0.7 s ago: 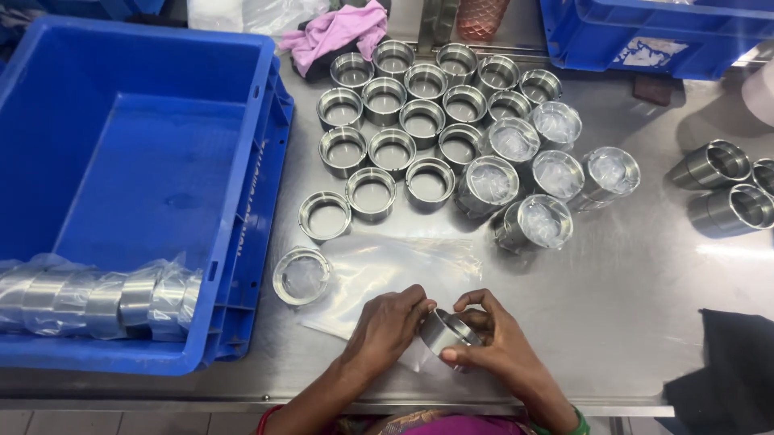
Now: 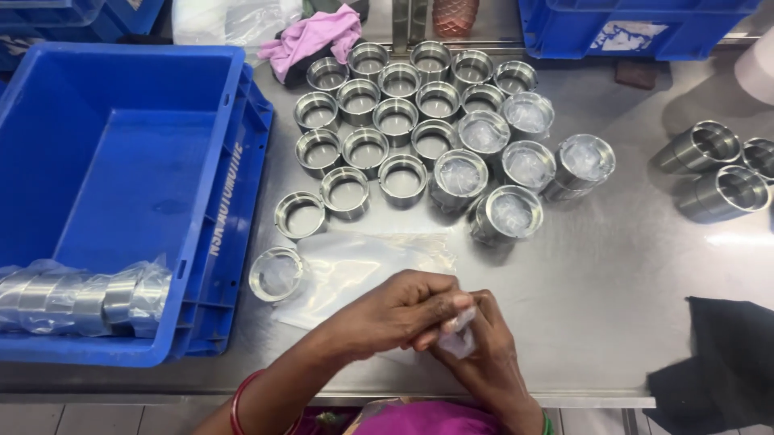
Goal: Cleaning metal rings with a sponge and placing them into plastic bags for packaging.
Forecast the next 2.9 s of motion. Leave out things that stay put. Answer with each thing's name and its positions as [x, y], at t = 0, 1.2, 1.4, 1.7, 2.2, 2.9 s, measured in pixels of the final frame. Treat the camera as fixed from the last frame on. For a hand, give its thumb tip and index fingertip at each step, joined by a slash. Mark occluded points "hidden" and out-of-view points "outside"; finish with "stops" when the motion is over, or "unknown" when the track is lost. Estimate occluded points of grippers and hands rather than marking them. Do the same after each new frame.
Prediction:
shiny steel ring: [457, 331] [569, 325] [561, 255] [552, 224] stops
small clear plastic bag: [457, 337] [566, 325] [560, 255] [554, 221] stops
shiny steel ring: [703, 147] [703, 147] [703, 147] [688, 139] [611, 240] [418, 297]
left hand: [459, 296]/[451, 321] [434, 368]/[429, 321] [410, 358]/[409, 331] [387, 329]/[385, 329] [419, 325]/[403, 316] [406, 286]/[395, 287]
right hand: [428, 340]/[449, 299] [570, 293]/[582, 289] [568, 230]/[573, 228] [661, 140]/[693, 115] [585, 250]/[623, 212] [441, 287]/[451, 273]

